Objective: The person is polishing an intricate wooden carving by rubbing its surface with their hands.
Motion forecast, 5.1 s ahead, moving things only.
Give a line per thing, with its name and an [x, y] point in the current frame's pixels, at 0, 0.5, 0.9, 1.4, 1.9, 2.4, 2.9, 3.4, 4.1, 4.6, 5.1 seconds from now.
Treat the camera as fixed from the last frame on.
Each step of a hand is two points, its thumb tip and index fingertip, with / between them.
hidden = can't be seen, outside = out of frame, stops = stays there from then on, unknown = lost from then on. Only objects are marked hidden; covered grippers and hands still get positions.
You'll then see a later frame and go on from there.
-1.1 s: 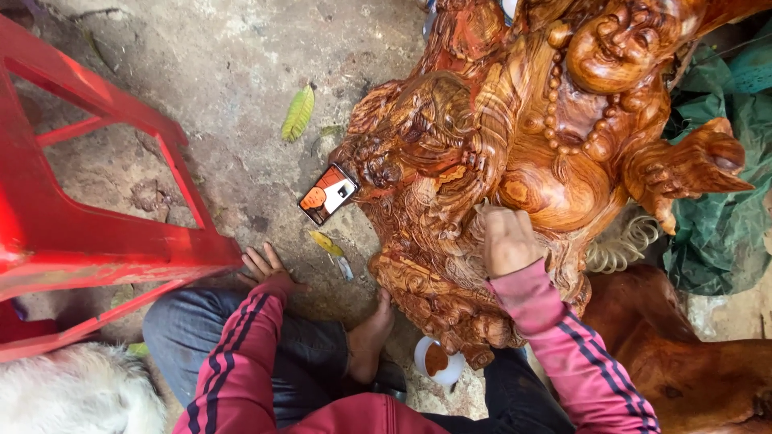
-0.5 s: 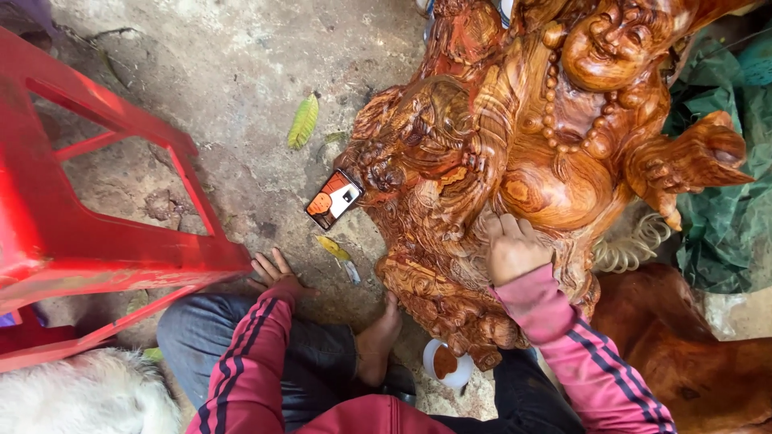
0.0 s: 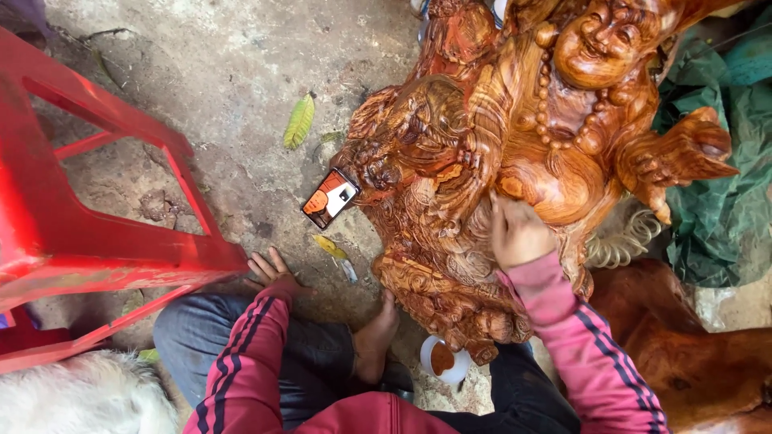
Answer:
right hand: [492, 209]/[494, 208] [482, 186]/[481, 183] [478, 194]/[477, 194] [477, 213]/[474, 202] [465, 221]/[469, 212] [456, 243]/[457, 231] [490, 223]/[484, 209] [488, 225]/[491, 226] [501, 229]/[495, 229] [510, 243]/[492, 226] [493, 232]/[481, 210]

